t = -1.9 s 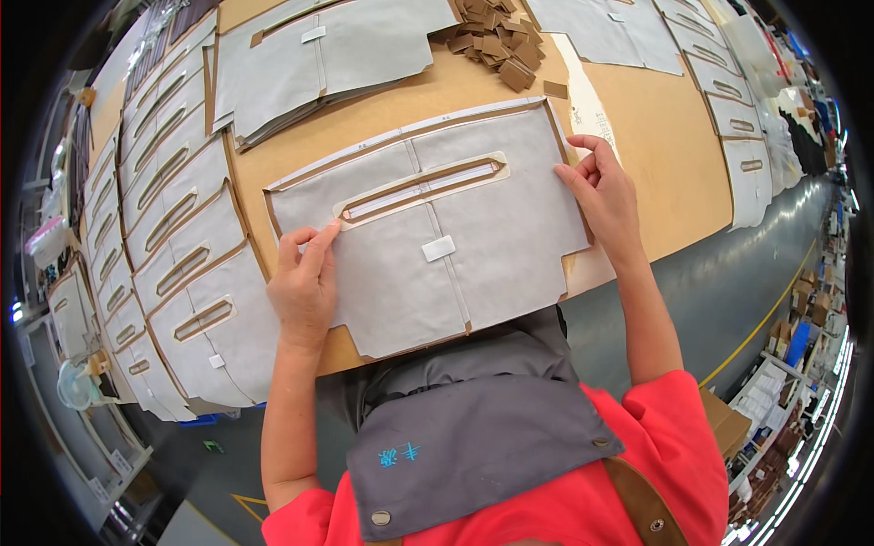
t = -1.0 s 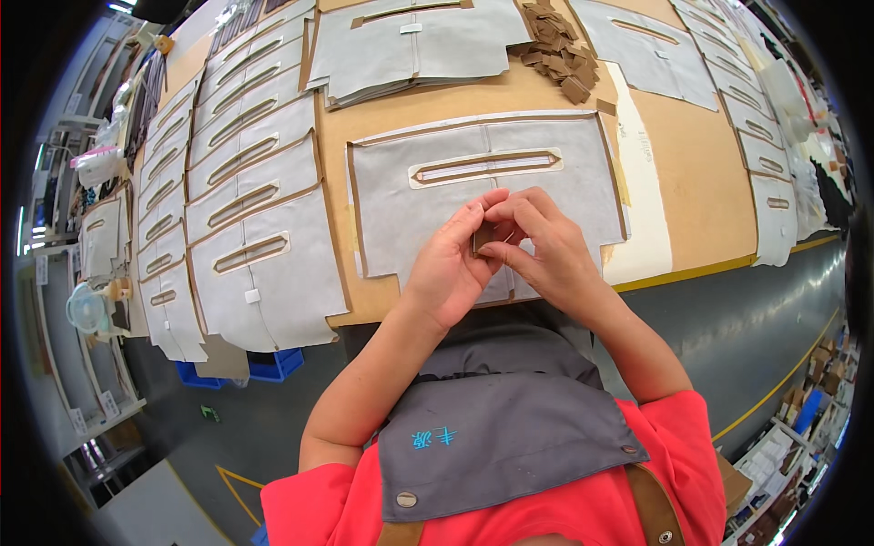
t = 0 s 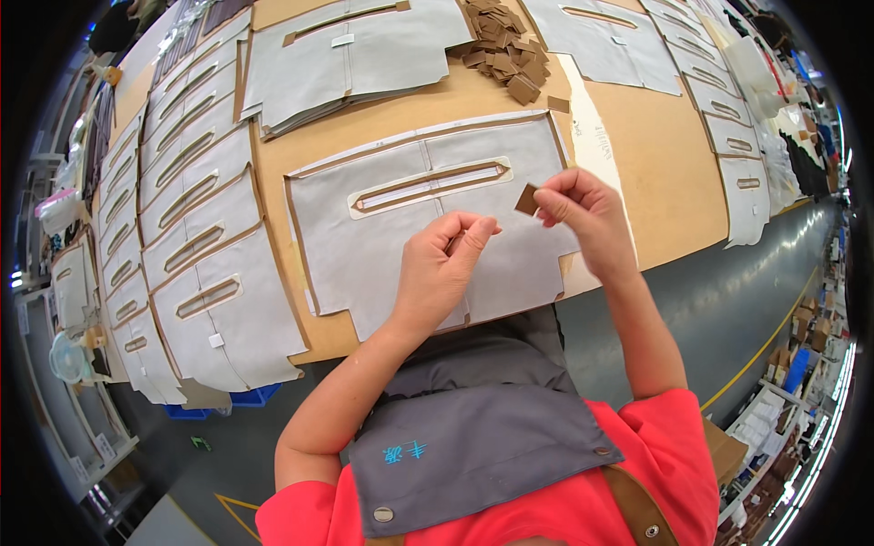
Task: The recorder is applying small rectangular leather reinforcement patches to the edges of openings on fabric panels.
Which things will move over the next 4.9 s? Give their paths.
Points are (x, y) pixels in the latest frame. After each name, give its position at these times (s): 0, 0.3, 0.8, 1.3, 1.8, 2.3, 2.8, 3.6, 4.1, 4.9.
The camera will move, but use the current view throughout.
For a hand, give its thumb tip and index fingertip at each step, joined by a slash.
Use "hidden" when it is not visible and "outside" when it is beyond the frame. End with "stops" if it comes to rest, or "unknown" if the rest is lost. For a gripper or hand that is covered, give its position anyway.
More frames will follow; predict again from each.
small brown leather patch: (527, 199) (527, 175) (509, 175) (509, 174) (510, 175) (508, 172) stops
small brown leather patch: hidden hidden hidden hidden hidden hidden hidden (460, 248) (454, 269) outside
left hand: (495, 230)/(494, 229) (508, 228)/(512, 207) (496, 227)/(503, 204) (493, 227)/(504, 205) (492, 225)/(504, 205) (497, 221)/(506, 204) (510, 158)/(487, 151) (445, 197)/(485, 190) (446, 222)/(477, 212) (370, 180)/(402, 163)
right hand: (540, 195)/(541, 194) (536, 160)/(539, 167) (512, 158)/(521, 167) (514, 158)/(521, 168) (512, 158)/(522, 167) (511, 156)/(524, 162) (516, 215)/(505, 179) (470, 247)/(467, 210) (468, 260)/(467, 233) outside

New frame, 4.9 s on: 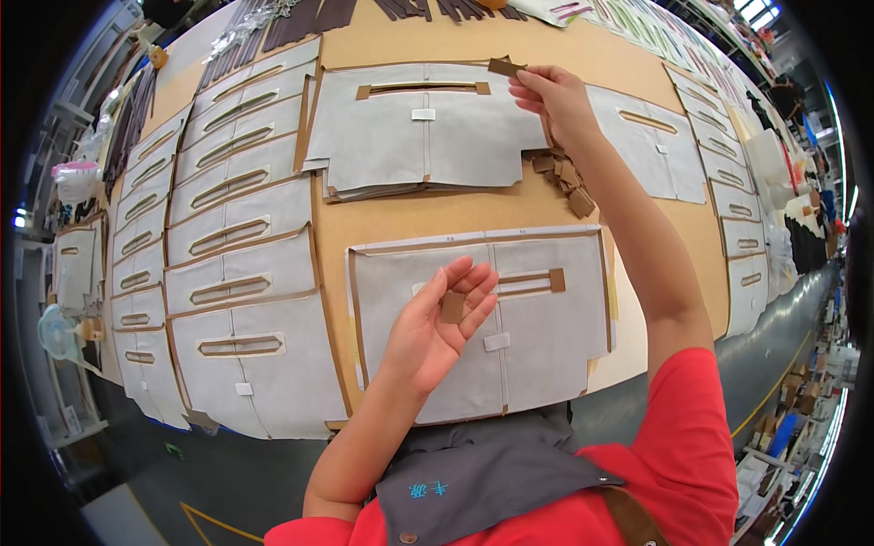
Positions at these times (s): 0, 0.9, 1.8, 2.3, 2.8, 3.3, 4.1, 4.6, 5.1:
small brown leather patch: (452, 307) (472, 322) (404, 308) (418, 297) (415, 295) stops
small brown leather patch: (505, 66) (469, 51) stops
left hand: (438, 272)/(468, 261) (415, 290)/(471, 277) (395, 307)/(392, 305) (408, 293)/(403, 294) (406, 291)/(402, 291) (404, 291)/(398, 292) (403, 287)/(397, 288) (403, 285)/(395, 286) (416, 279)/(394, 276)
right hand: (521, 72)/(519, 75) (482, 322)/(472, 312) (461, 353)/(447, 325) (461, 358)/(448, 329) (461, 358)/(448, 330) (459, 357)/(447, 329) (458, 360)/(447, 326) (431, 352)/(422, 302) (435, 343)/(428, 300)

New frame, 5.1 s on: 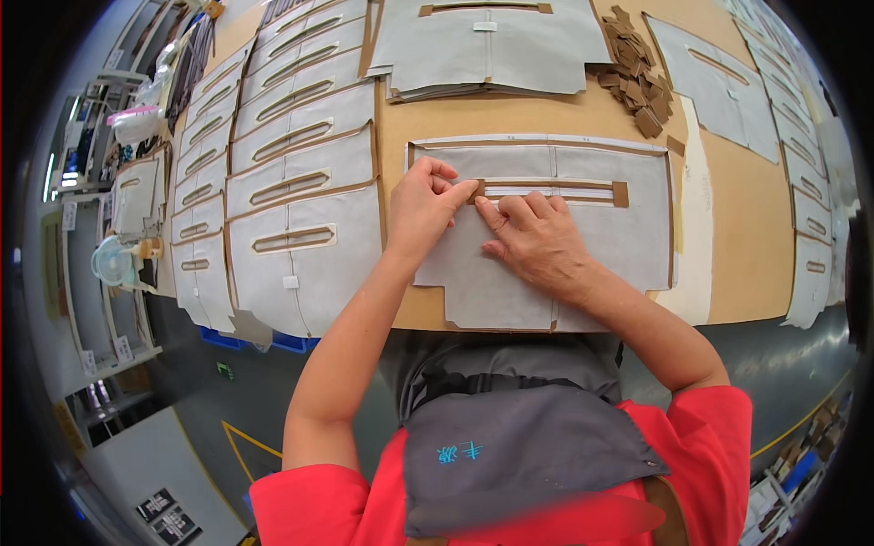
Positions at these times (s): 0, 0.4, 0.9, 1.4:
left hand: (475, 182)/(455, 179) (471, 202)/(468, 174) (477, 224)/(476, 186) (473, 216)/(475, 178)
right hand: (490, 250)/(486, 201) (601, 219)/(602, 180) (609, 238)/(618, 196) (663, 172)/(664, 173)

